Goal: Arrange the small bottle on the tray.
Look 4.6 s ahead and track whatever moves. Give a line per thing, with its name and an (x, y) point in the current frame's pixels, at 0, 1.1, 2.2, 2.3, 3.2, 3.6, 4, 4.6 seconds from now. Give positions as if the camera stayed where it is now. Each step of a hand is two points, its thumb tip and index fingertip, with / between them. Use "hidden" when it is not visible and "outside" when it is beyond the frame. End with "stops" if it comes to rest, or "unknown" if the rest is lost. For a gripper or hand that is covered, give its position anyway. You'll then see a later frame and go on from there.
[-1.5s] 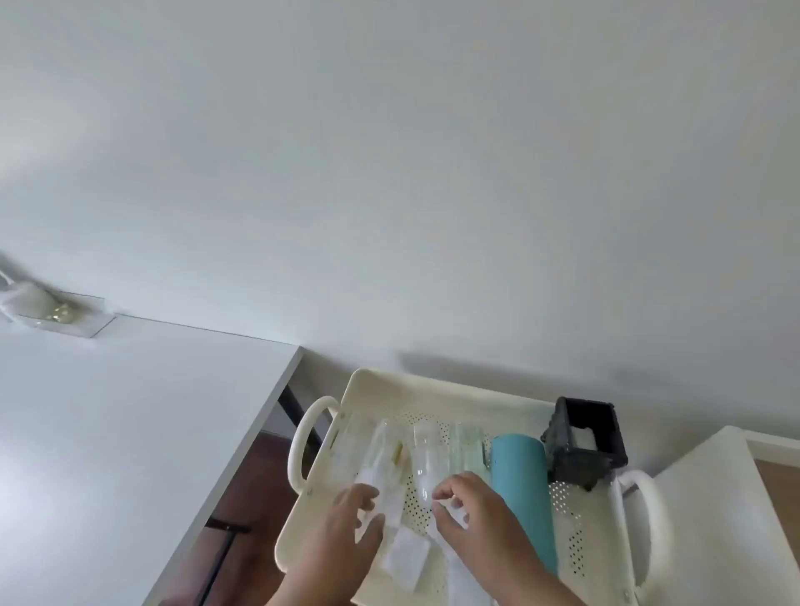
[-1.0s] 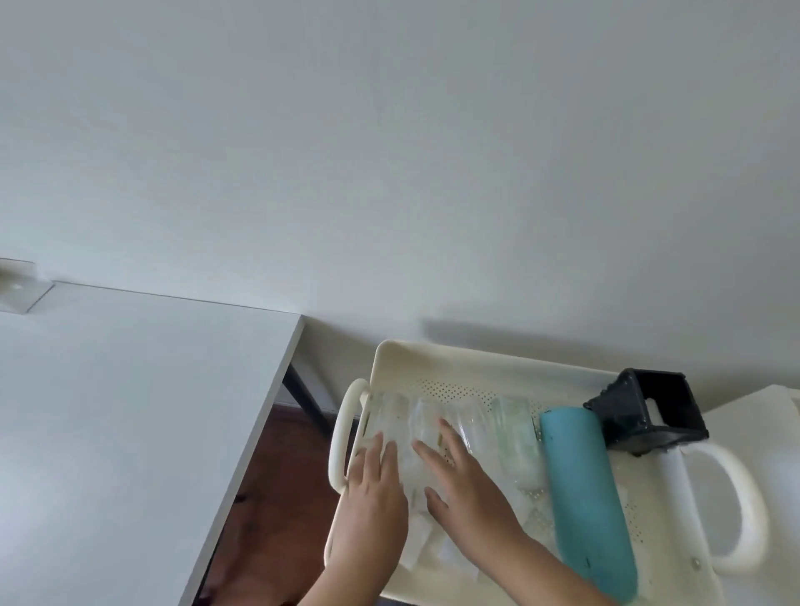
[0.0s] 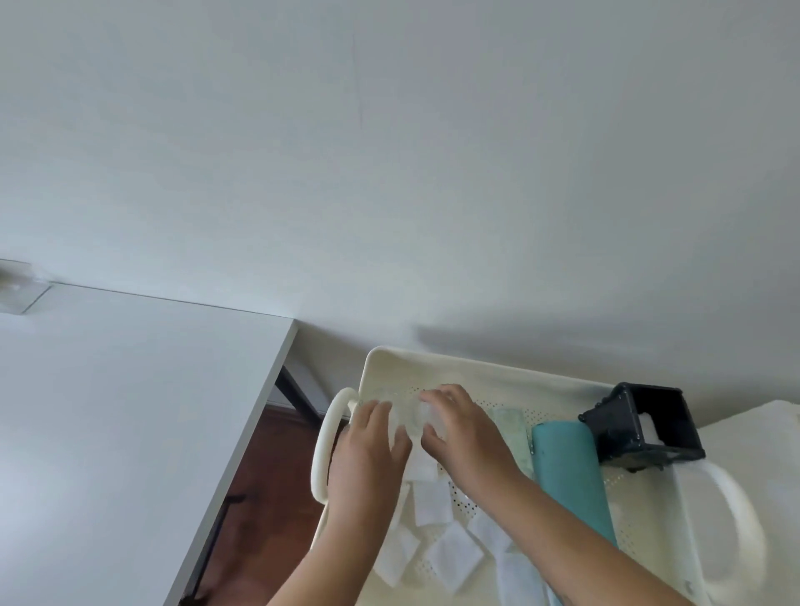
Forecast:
small clear bottle with white cap: (378, 406) (392, 369) stops
small clear bottle with white cap: (421, 410) (428, 373) stops
small clear bottle with white cap: (467, 447) (467, 447) (444, 442) (445, 445) (458, 430) (470, 389) (473, 390) (467, 386)
small greenish bottle with white cap: (512, 434) (512, 434) (498, 444) (498, 443) (516, 438) (522, 409) (519, 403) (508, 394)
left hand: (401, 430)/(391, 411) (397, 369)/(403, 337) (452, 467)/(428, 428) (462, 476)/(431, 437) (472, 456)/(449, 428) (488, 381)/(467, 372) (485, 378)/(476, 353) (465, 391)/(478, 355)
right hand: (430, 426)/(421, 397) (421, 376)/(428, 345) (496, 473)/(504, 441) (494, 480)/(504, 447) (511, 449)/(517, 426) (516, 390)/(522, 379) (524, 395)/(530, 365) (506, 399)/(506, 361)

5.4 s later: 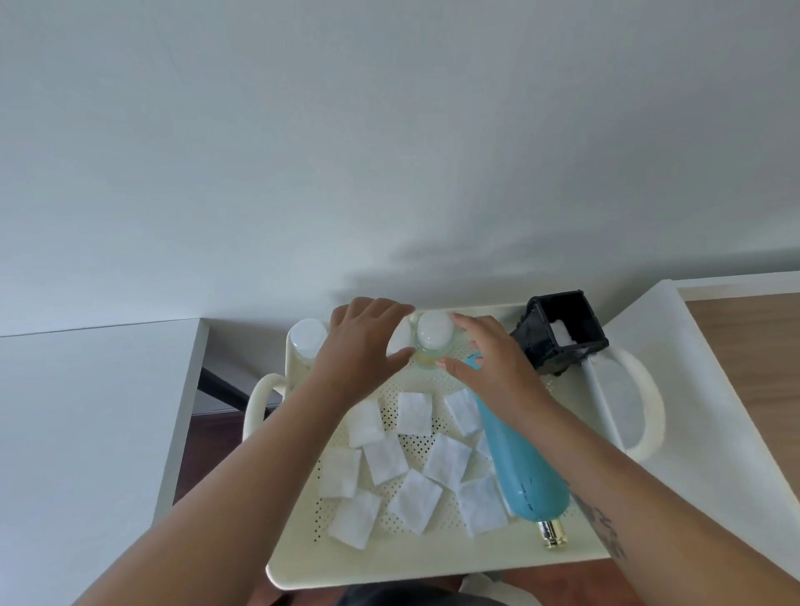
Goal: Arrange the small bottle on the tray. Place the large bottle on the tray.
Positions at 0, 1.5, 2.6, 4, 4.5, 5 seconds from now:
large teal bottle with gold cap: (519, 450) (526, 397) (528, 384) (497, 322) stops
left hand: (412, 349)/(410, 307) (485, 429)/(502, 376) (511, 416)/(508, 342) (488, 334)/(476, 280) (413, 362)/(405, 344) (363, 408)/(360, 387)
right hand: (440, 357)/(451, 312) (504, 444)/(535, 380) (543, 429)/(554, 373) (502, 295)/(503, 273) (467, 350)/(465, 349) (427, 404)/(425, 387)

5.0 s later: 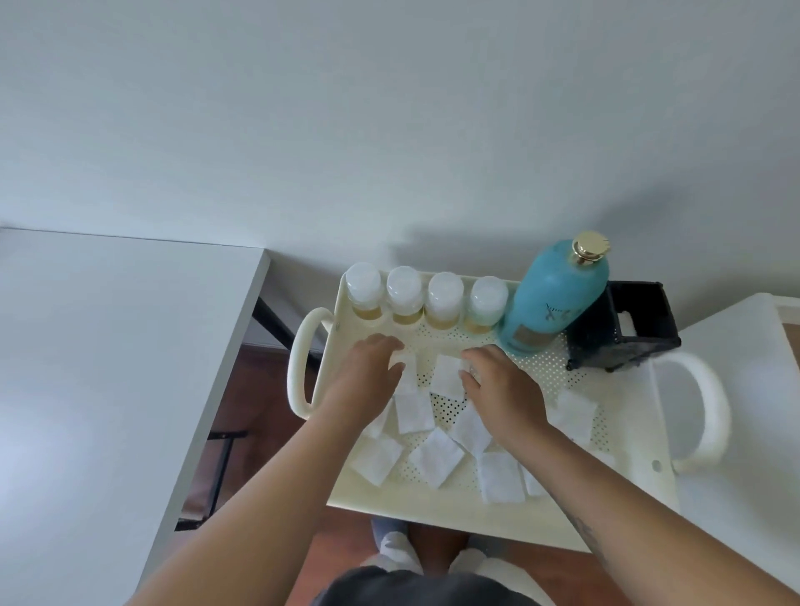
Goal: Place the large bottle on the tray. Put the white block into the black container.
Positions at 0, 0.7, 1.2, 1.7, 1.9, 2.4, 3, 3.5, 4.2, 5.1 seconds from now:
white square cotton pad: (405, 372) (403, 373) (398, 363) (414, 375) (425, 377) (444, 377) (552, 373) (563, 366) (610, 359) (651, 306)
white square cotton pad: (450, 377) (448, 377) (450, 377) (450, 377) (448, 376) (466, 369) (642, 316) (633, 320) (638, 317) hidden
left hand: (401, 359)/(401, 339) (396, 354)/(396, 346) (385, 346)/(382, 347) (401, 356)/(397, 358) (408, 357)/(407, 358) (425, 359)/(425, 360) (529, 349)/(531, 346) (542, 345)/(542, 347) (590, 335)/(590, 338) (540, 366)/(541, 357)
right hand: (464, 369)/(465, 353) (461, 373)/(462, 360) (465, 365)/(463, 354) (472, 363)/(471, 358) (464, 360)/(465, 361) (486, 354)/(487, 362) (655, 300)/(651, 303) (631, 298)/(622, 294) (648, 319)/(632, 331) (672, 304)/(671, 312)

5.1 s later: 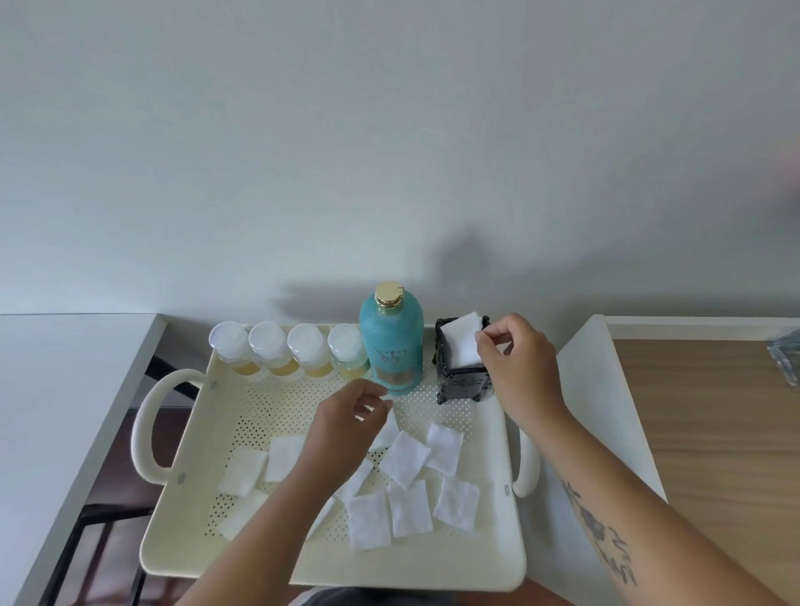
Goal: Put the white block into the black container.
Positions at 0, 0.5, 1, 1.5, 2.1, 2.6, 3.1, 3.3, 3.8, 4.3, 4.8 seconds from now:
white square cotton pad: (386, 431) (386, 431) (383, 432) (395, 410) (462, 337) (462, 345) (461, 343) (463, 349) (463, 349) (463, 349) hidden
white square cotton pad: (356, 479) (356, 479) (356, 479) (356, 479) (356, 479) (355, 473) (353, 459) (361, 434) (397, 411) (397, 405) (458, 336)
left hand: (386, 404)/(386, 395) (385, 423)/(380, 396) (380, 410)/(377, 400) (392, 392)/(395, 389) (342, 439)/(342, 421) (354, 456)/(355, 438) (346, 440)/(345, 439) (349, 419)/(341, 423) (385, 402)/(377, 400) (373, 403)/(363, 394) (292, 441)/(284, 427)
right hand: (484, 336)/(485, 343) (476, 351)/(471, 355) (471, 349)/(470, 371) (405, 403)/(407, 393) (480, 330)/(483, 331) (481, 352)/(479, 356) (459, 353)/(471, 373) (466, 357)/(463, 364) (410, 413)/(412, 411) (417, 406)/(416, 402) (475, 331)/(475, 328)

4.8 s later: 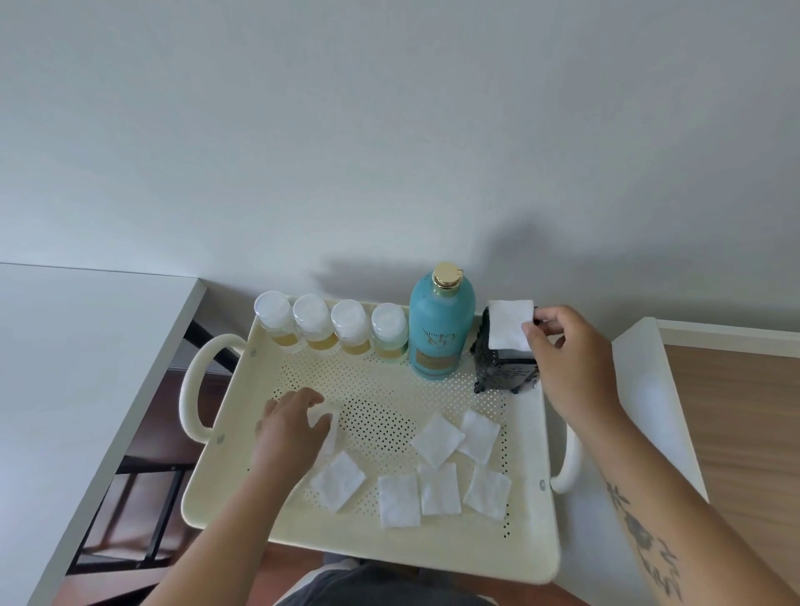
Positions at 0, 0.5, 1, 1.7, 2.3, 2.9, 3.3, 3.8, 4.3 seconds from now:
white square cotton pad: (510, 325) (512, 335) (511, 334) (516, 341) hidden hidden hidden hidden hidden
white square cotton pad: (328, 431) (323, 428) (334, 412) (426, 397) (508, 338) stops
white square cotton pad: hidden hidden hidden hidden hidden (287, 433) (288, 434) (292, 432) (358, 399)
left hand: (326, 414)/(320, 400) (321, 413)/(317, 404) (332, 406)/(326, 406) (419, 393)/(406, 393) (316, 416)/(312, 414) (275, 432)/(277, 412) (271, 432)/(274, 422) (277, 417)/(276, 421) (355, 385)/(347, 389)
right hand: (529, 322)/(528, 318) (542, 329)/(543, 325) (495, 349)/(510, 369) (436, 396)/(436, 393) (531, 326)/(532, 320) (527, 340)/(521, 335) (495, 348)/(510, 357) (514, 345)/(516, 345) (403, 413)/(408, 392)

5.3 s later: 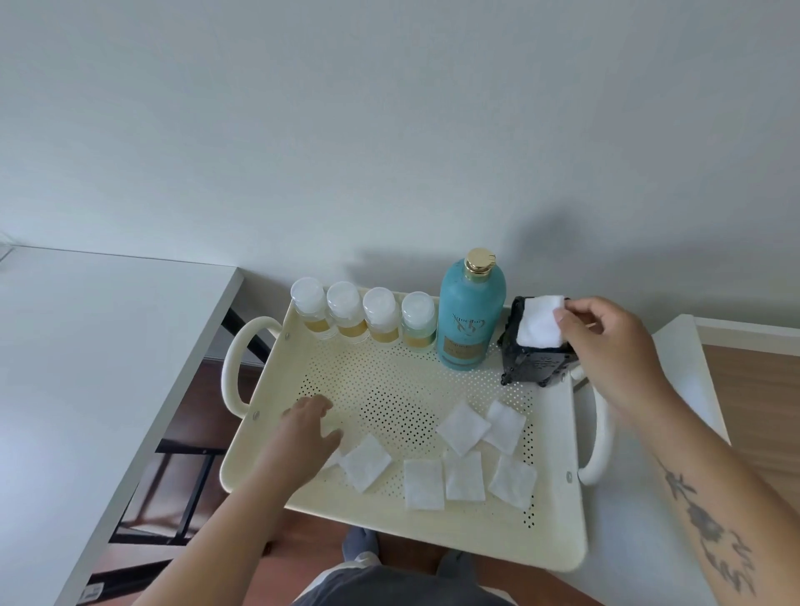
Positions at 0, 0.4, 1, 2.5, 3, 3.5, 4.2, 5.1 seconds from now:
white square cotton pad: (331, 459) (323, 451) (331, 410) (542, 320) (543, 323) (547, 325) hidden hidden
white square cotton pad: (365, 462) (365, 462) (365, 462) (369, 462) (375, 450) (431, 389) (552, 323) (546, 327)
white square cotton pad: (424, 484) (424, 484) (424, 484) (424, 484) (424, 484) (424, 484) (424, 484) (427, 461)
left hand: (338, 429)/(330, 405) (318, 445)/(309, 437) (337, 405)/(330, 410) (364, 455)/(355, 436) (366, 438)/(366, 427) (422, 384)/(417, 384) (448, 419)/(439, 408) (418, 438)/(418, 431)
right hand: (560, 309)/(555, 309) (571, 313)/(570, 301) (526, 340)/(537, 345) (561, 315)/(562, 298) (539, 333)/(538, 339) (542, 345)/(543, 328) (572, 312)/(569, 312) (541, 352)/(544, 342)

